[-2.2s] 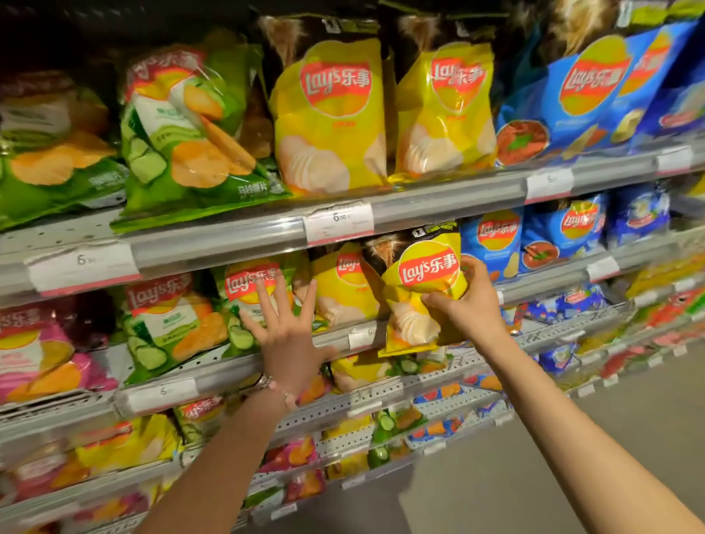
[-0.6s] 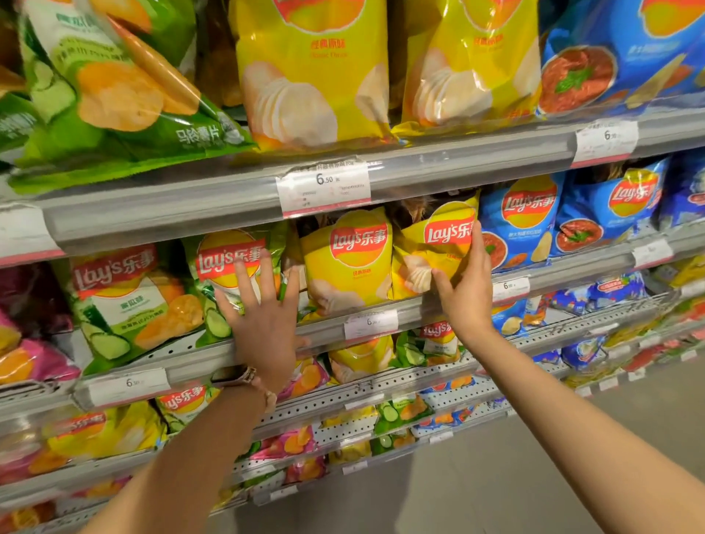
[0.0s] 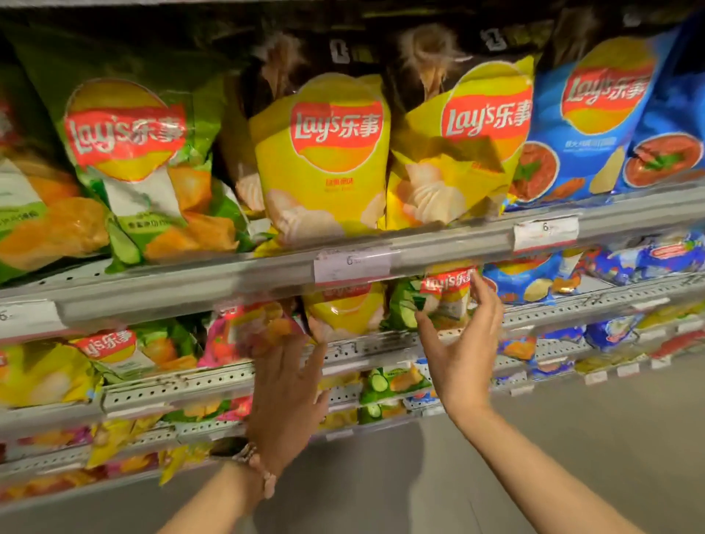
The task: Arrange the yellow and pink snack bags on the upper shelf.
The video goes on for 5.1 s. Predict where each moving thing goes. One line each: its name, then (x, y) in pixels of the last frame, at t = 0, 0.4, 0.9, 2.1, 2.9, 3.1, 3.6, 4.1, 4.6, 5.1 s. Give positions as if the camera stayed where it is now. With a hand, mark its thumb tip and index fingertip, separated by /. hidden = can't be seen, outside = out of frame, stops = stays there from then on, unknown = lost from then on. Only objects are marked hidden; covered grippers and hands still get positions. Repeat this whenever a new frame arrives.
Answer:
green cucumber Lay's chip bag: (435, 297) (435, 293) (435, 294) (292, 390) (305, 404) (309, 403) (323, 397) (338, 408) (323, 371) (246, 345)
pink Lay's chip bag: (251, 330) (251, 330) (251, 330) (251, 330) (247, 321) (245, 322) (233, 353) (198, 380) (149, 436) (68, 442)
left hand: (321, 397)/(320, 336) (312, 396)/(338, 335) (310, 365)/(335, 329) (298, 403)/(286, 363) (272, 342)/(226, 308) (261, 332)/(226, 314) (242, 363)/(214, 334) (208, 419)/(182, 373) (140, 503)/(144, 427) (88, 498)/(80, 442)
right hand: (419, 312)/(471, 273) (420, 307)/(477, 270) (426, 312)/(472, 265) (303, 448)/(340, 349) (319, 463)/(333, 391) (321, 463)/(336, 389) (333, 457)/(349, 383) (360, 450)/(356, 392) (340, 405)/(345, 360) (266, 344)/(283, 340)

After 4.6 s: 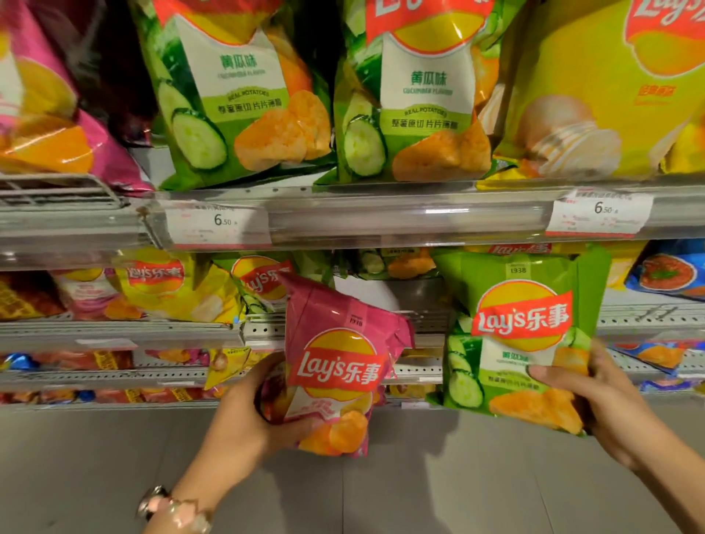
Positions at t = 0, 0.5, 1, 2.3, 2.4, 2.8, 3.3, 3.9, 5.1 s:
green cucumber Lay's chip bag: (520, 336) (428, 292) (393, 274) (408, 270) stops
pink Lay's chip bag: (334, 369) (267, 357) (244, 365) (238, 362) (238, 356) (268, 342) (279, 340) stops
yellow Lay's chip bag with black top: (174, 286) (174, 286) (174, 286) (174, 286) (174, 286) (184, 279) (189, 278) (171, 296) (129, 346)
left hand: (329, 435)/(303, 360) (276, 418)/(249, 361) (255, 421)/(221, 376) (202, 423)/(213, 373) (166, 382)/(183, 354) (190, 303)/(127, 261) (201, 296)/(151, 262) (180, 320)/(100, 269) (143, 395)/(65, 348)
right hand: (535, 377)/(528, 328) (440, 295)/(468, 293) (408, 268)/(409, 262) (232, 435)/(239, 373) (227, 429)/(240, 366) (251, 408)/(274, 354) (265, 401)/(287, 347) (270, 393)/(293, 344) (274, 393)/(294, 341)

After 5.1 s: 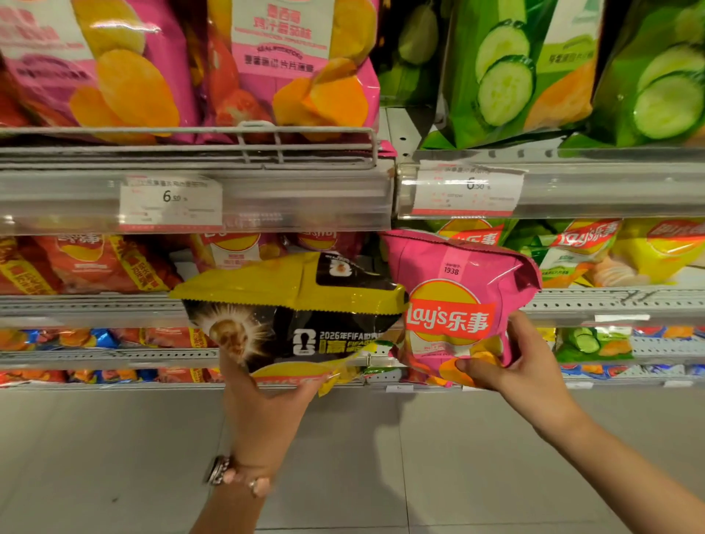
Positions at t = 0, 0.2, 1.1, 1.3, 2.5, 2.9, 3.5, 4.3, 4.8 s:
pink Lay's chip bag: (454, 310) (417, 307) (321, 250) (331, 250) (337, 256) stops
yellow Lay's chip bag with black top: (292, 319) (242, 339) (171, 368) (184, 364) (524, 322) (649, 297) outside outside outside
left hand: (331, 367)/(257, 319) (299, 386)/(197, 336) (219, 408)/(119, 353) (227, 408)/(136, 350) (534, 385)/(470, 295) (641, 339)/(589, 276) outside/(701, 256) (604, 318)/(649, 243) (640, 317)/outside
right hand: (458, 367)/(473, 315) (423, 358)/(432, 307) (326, 263)/(337, 247) (338, 273)/(352, 247) (509, 370)/(537, 312) (632, 344)/(664, 292) outside outside outside

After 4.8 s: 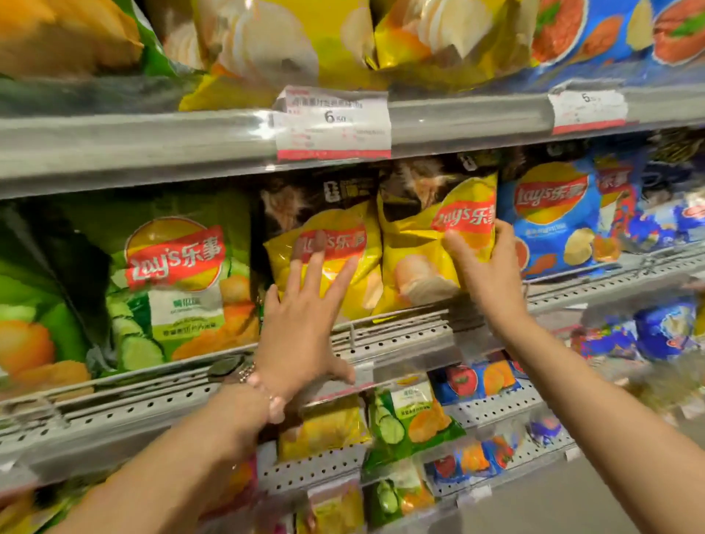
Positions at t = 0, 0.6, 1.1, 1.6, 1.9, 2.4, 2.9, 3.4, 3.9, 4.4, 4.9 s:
yellow Lay's chip bag with black top: (437, 233) (433, 215) stops
green cucumber Lay's chip bag: (408, 421) (408, 421) (408, 421) (408, 421) (398, 409) (400, 407) (391, 423) (368, 437) (346, 432) (235, 464) (226, 424)
pink Lay's chip bag: (231, 484) (231, 484) (231, 484) (231, 484) (231, 484) (231, 484) (231, 484) (225, 473) (214, 493) outside outside
left hand: (364, 368)/(355, 242) (350, 376)/(344, 307) (350, 377)/(345, 322) (355, 494)/(343, 408) (343, 477)/(339, 403) (340, 475)/(336, 403) (340, 492)/(337, 414) (248, 483)/(181, 443) (237, 496)/(197, 472) outside outside
right hand: (444, 235)/(477, 217) (432, 288)/(467, 220) (434, 294)/(470, 228) (408, 436)/(415, 391) (395, 440)/(421, 371) (396, 444)/(420, 377) (382, 466)/(411, 394) (357, 487)/(390, 415) (338, 486)/(362, 411) (216, 529)/(248, 431) (196, 494)/(230, 422)

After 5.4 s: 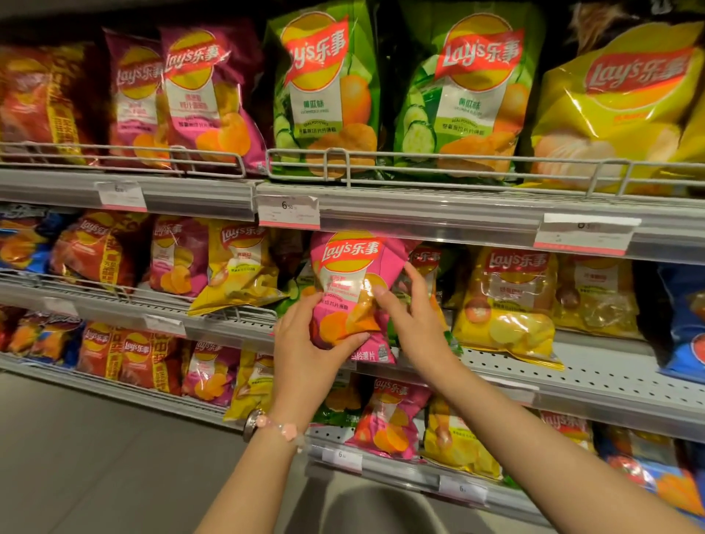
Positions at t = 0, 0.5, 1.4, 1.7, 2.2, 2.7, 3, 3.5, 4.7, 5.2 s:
pink Lay's chip bag: (352, 292) (365, 295) (350, 287) (335, 284) (285, 271) (296, 290) (260, 279) stops
yellow Lay's chip bag with white label: (237, 268) (237, 268) (244, 262) (211, 264) (183, 263) (210, 269) (271, 281) (358, 289) (638, 325) (602, 326)
left hand: (370, 334)/(328, 291) (352, 338)/(316, 284) (254, 280)/(228, 247) (212, 288)/(187, 224) (177, 295)/(161, 227) (209, 305)/(183, 233) (264, 325)/(241, 248) (361, 339)/(337, 250) (455, 378)/(466, 294) (456, 378)/(464, 294)
right hand: (372, 287)/(397, 257) (361, 309)/(409, 256) (330, 286)/(377, 240) (308, 282)/(356, 238) (250, 262)/(292, 234) (258, 259)/(280, 245) (258, 267)/(305, 248) (338, 280)/(407, 252) (654, 311)/(680, 291) (621, 306)/(677, 290)

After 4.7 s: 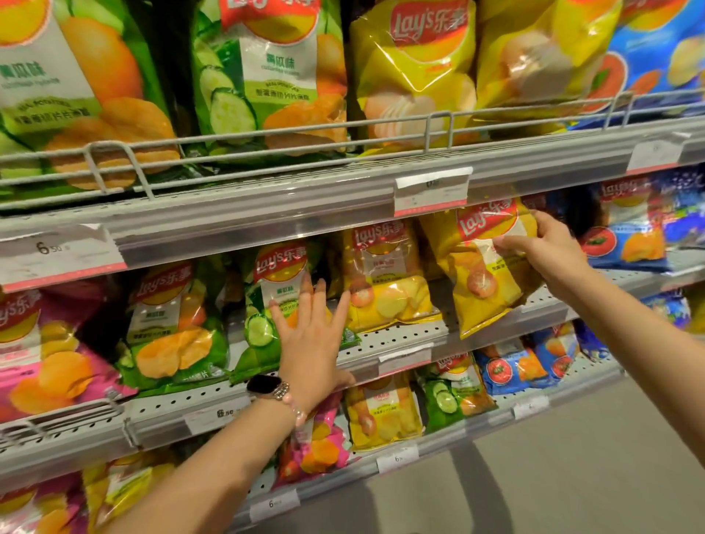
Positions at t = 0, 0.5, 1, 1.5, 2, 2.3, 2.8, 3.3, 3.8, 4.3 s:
yellow Lay's chip bag with white label: (485, 259) (459, 268) (465, 262) (461, 254) stops
green cucumber Lay's chip bag: (452, 391) (452, 391) (452, 391) (452, 391) (452, 391) (452, 391) (447, 381) (448, 384) (439, 392) (412, 407)
pink Lay's chip bag: (314, 443) (314, 443) (314, 443) (314, 443) (314, 443) (314, 443) (314, 443) (314, 443) (314, 443) (313, 420)
left hand: (362, 370)/(345, 281) (363, 369)/(343, 281) (357, 388)/(336, 298) (362, 370)/(346, 285) (350, 382)/(344, 313) (359, 490)/(371, 424) (340, 457)/(369, 427) (337, 438)/(367, 407) (350, 452)/(324, 405) (324, 437)/(298, 432)
right hand: (493, 244)/(503, 222) (468, 247)/(498, 220) (441, 286)/(473, 247) (434, 287)/(469, 246) (445, 295)/(474, 261) (456, 376)/(455, 355) (437, 400)/(460, 360) (444, 402)/(463, 361) (432, 407)/(460, 362) (402, 423)/(431, 372)

